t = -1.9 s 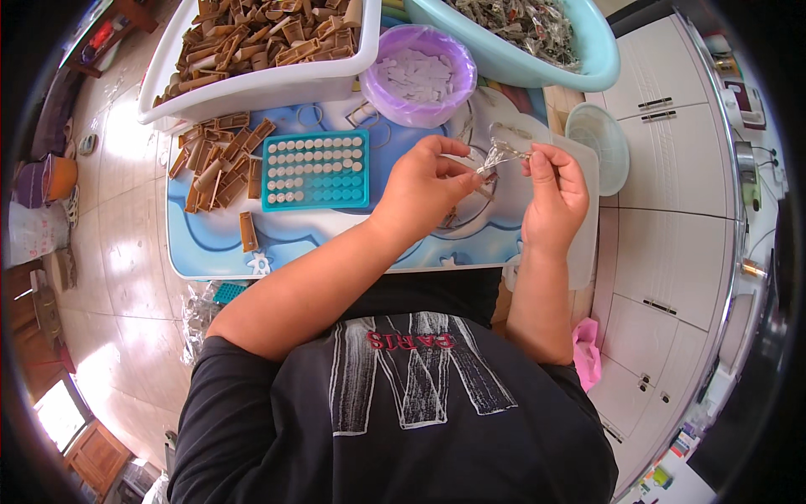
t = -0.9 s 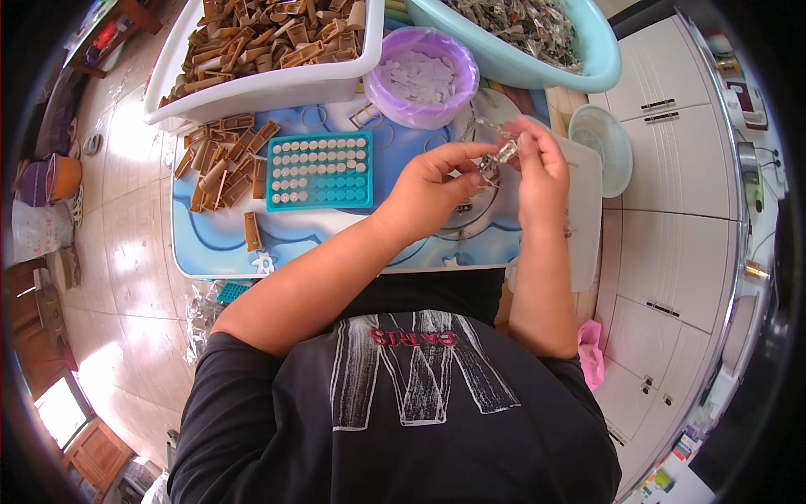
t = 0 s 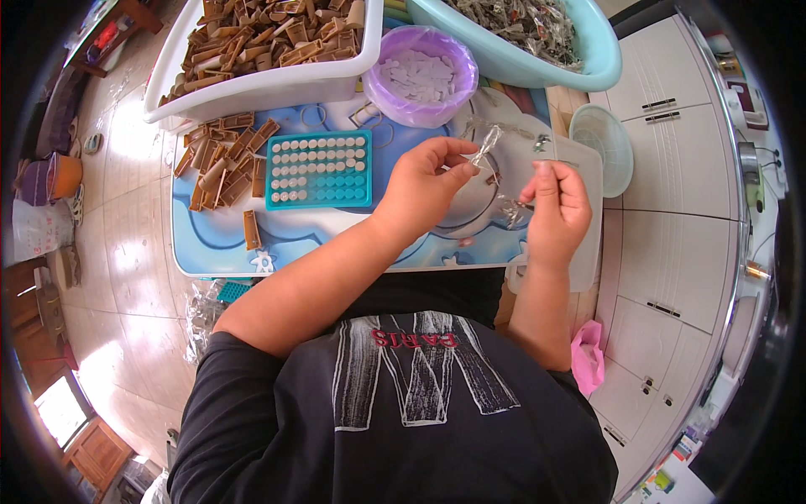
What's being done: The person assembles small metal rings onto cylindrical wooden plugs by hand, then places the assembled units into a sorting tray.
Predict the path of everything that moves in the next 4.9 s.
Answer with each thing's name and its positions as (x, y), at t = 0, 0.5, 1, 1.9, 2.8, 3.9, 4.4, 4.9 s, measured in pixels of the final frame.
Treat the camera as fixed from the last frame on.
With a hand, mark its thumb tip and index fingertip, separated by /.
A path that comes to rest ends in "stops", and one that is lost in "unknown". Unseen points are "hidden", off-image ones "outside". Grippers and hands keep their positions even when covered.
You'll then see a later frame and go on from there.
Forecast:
silver wire LED string with circuit board: (513, 210) (540, 192) (514, 195) (444, 135) hidden (482, 177) (493, 180) (491, 190)
silver wire LED string bundle: (486, 145) (477, 132) (470, 134) stops
left hand: (472, 168)/(473, 151) (467, 159)/(467, 145) (500, 204)/(497, 179) (448, 148)/(452, 140) (458, 224)/(465, 204) (461, 169)/(470, 164) (480, 185)/(482, 183) (470, 176)/(476, 179)
right hand: (542, 166)/(533, 165) (570, 172)/(560, 174) (554, 169)/(541, 169) (529, 195)/(538, 184) (516, 182)/(520, 191) (503, 175)/(507, 170) (506, 171)/(513, 155) (511, 178)/(525, 154)

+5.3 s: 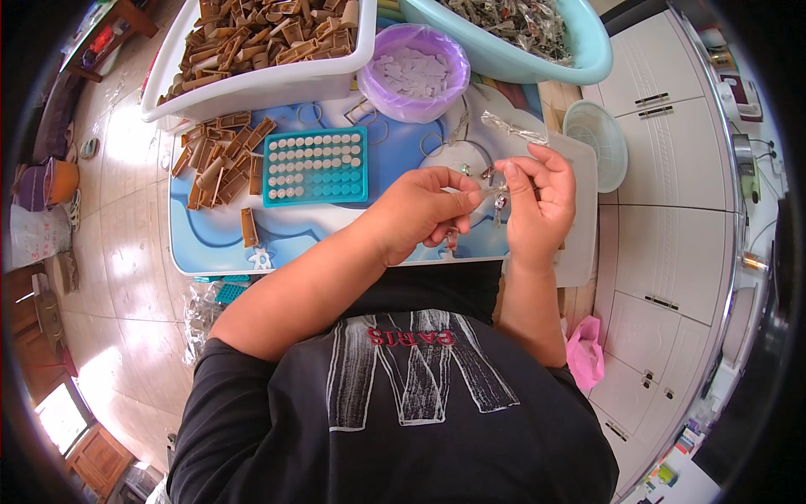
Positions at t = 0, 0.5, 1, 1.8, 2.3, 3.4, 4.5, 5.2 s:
silver wire LED string with circuit board: (494, 192) (494, 194) (492, 189) (480, 177) (485, 173) (497, 180) (471, 135) (458, 148)
left hand: (475, 195)/(476, 192) (481, 213)/(479, 211) (489, 211)/(472, 180) (465, 172)/(482, 198) (468, 165)/(471, 164) (464, 171)/(468, 173) (437, 136)/(446, 147) (431, 139)/(434, 146)
right hand: (510, 164)/(530, 146) (519, 161)/(540, 148) (513, 163)/(540, 154) (504, 170)/(539, 150) (498, 171)/(536, 139) (499, 178)/(551, 145) (498, 153)/(513, 125) (452, 168)/(463, 128)

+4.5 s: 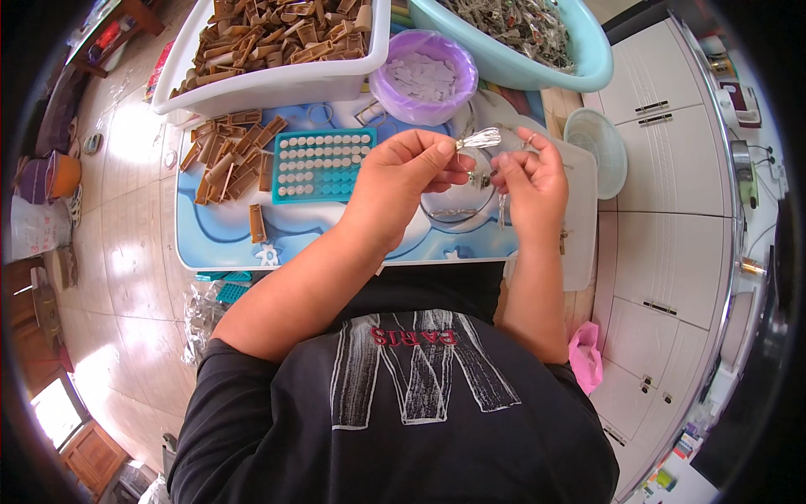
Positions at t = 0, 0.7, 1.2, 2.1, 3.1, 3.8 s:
silver wire LED string with circuit board: (479, 139) (466, 151) (487, 170) (417, 187) (321, 311) hidden
left hand: (446, 138)/(454, 149) (440, 142)/(443, 148) (455, 170)/(452, 170) (376, 184)/(373, 197) (355, 245)/(372, 247) (358, 234)/(366, 223)
right hand: (503, 157)/(517, 130) (460, 170)/(471, 131) (471, 170)/(471, 158) (411, 233)/(418, 227) (371, 249)/(367, 210) (373, 229)/(369, 219)

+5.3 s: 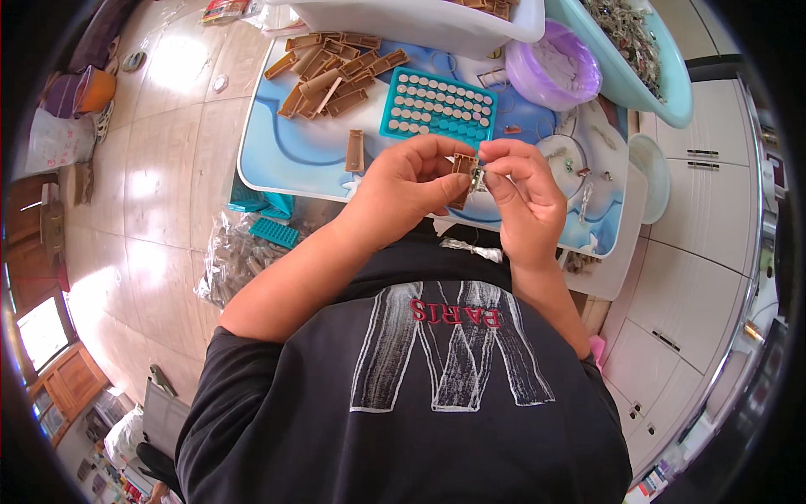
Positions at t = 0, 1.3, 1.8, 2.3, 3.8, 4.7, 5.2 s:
silver wire LED string with circuit board: (474, 249) (452, 229) (450, 216) (437, 222) (413, 224) (414, 211) (416, 207)
brown cork-shaped half shell (base): (461, 180) (452, 173) (448, 162) (443, 160) (422, 178) (413, 165) (412, 161)
left hand: (468, 182)/(471, 157) (451, 156)/(459, 149) (439, 144)/(448, 136) (434, 141)/(441, 132) (412, 160)/(425, 150) (403, 148)/(415, 141) (398, 143)/(412, 138)
right hand: (484, 173)/(488, 166) (476, 172)/(480, 165) (449, 192)/(461, 168) (444, 196)/(459, 173) (441, 125)/(442, 114) (421, 157)/(425, 147) (428, 134)/(434, 126)

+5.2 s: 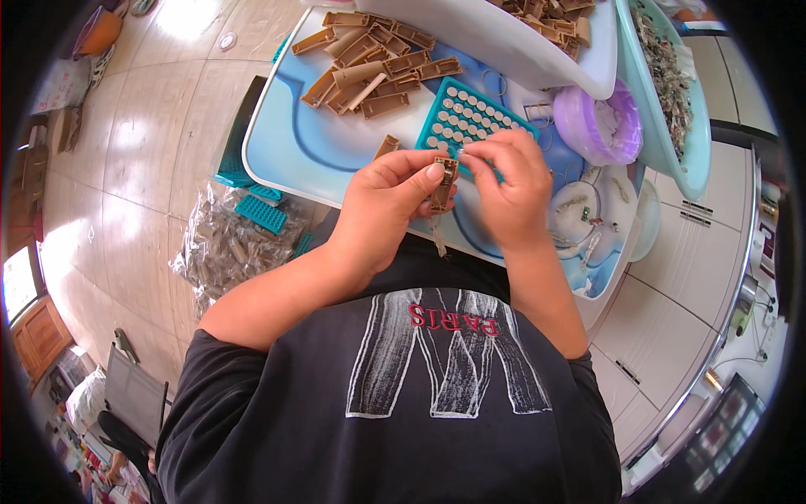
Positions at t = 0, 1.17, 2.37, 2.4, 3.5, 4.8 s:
silver wire LED string with circuit board: (438, 236) (439, 238) (428, 282) (427, 283) (468, 255) (468, 261)
brown cork-shaped half shell (base): (443, 185) (444, 186) (459, 237) (458, 240) (476, 204) (489, 223)
brown cork-shaped half shell (cover): (385, 149) (385, 149) (383, 164) (386, 160) (490, 197) (495, 221)
left hand: (435, 164)/(446, 159) (440, 163)/(450, 161) (467, 226)/(478, 223) (467, 224)/(477, 223) (484, 174)/(494, 180) (505, 191)/(514, 187)
right hand: (465, 159)/(474, 154) (470, 163)/(481, 159) (400, 146)/(395, 136) (402, 145)/(397, 132) (485, 225)/(507, 191) (494, 236)/(524, 176)

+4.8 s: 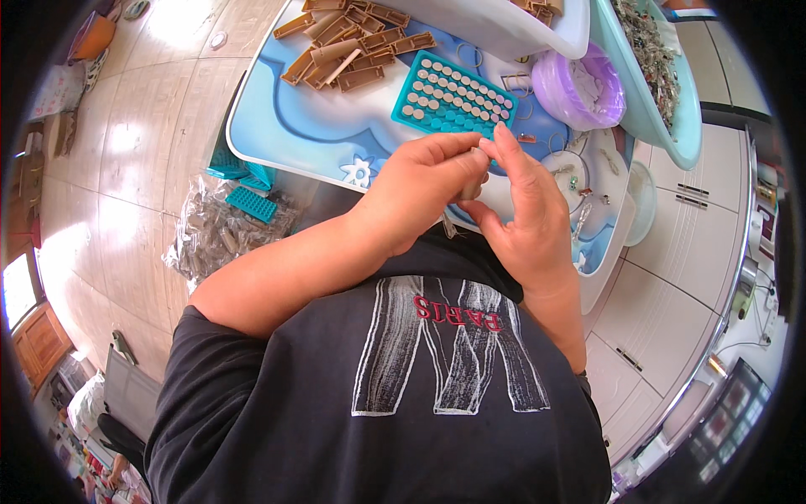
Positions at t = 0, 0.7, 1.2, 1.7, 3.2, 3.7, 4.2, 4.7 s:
silver wire LED string with circuit board: (448, 227) (467, 221) (480, 217) (460, 216) (463, 240) stops
brown cork-shaped half shell (base): (469, 186) (481, 173) (480, 160) (467, 151) (481, 181) stops
brown cork-shaped half shell (cover): (475, 184) (486, 171) (485, 158) (472, 152) (486, 182) stops
left hand: (482, 153)/(493, 152) (488, 192)/(489, 127) (484, 152)/(485, 128) (470, 128)/(471, 120) (478, 148)/(497, 154) (478, 152)/(500, 154) (482, 155)/(496, 159) (478, 151)/(496, 160)
right hand: (475, 202)/(497, 131) (492, 169)/(494, 156) (471, 183)/(476, 187) (597, 84)/(598, 78) (497, 178)/(512, 176) (499, 180)/(514, 177) (501, 173)/(512, 171) (499, 166)/(507, 166)

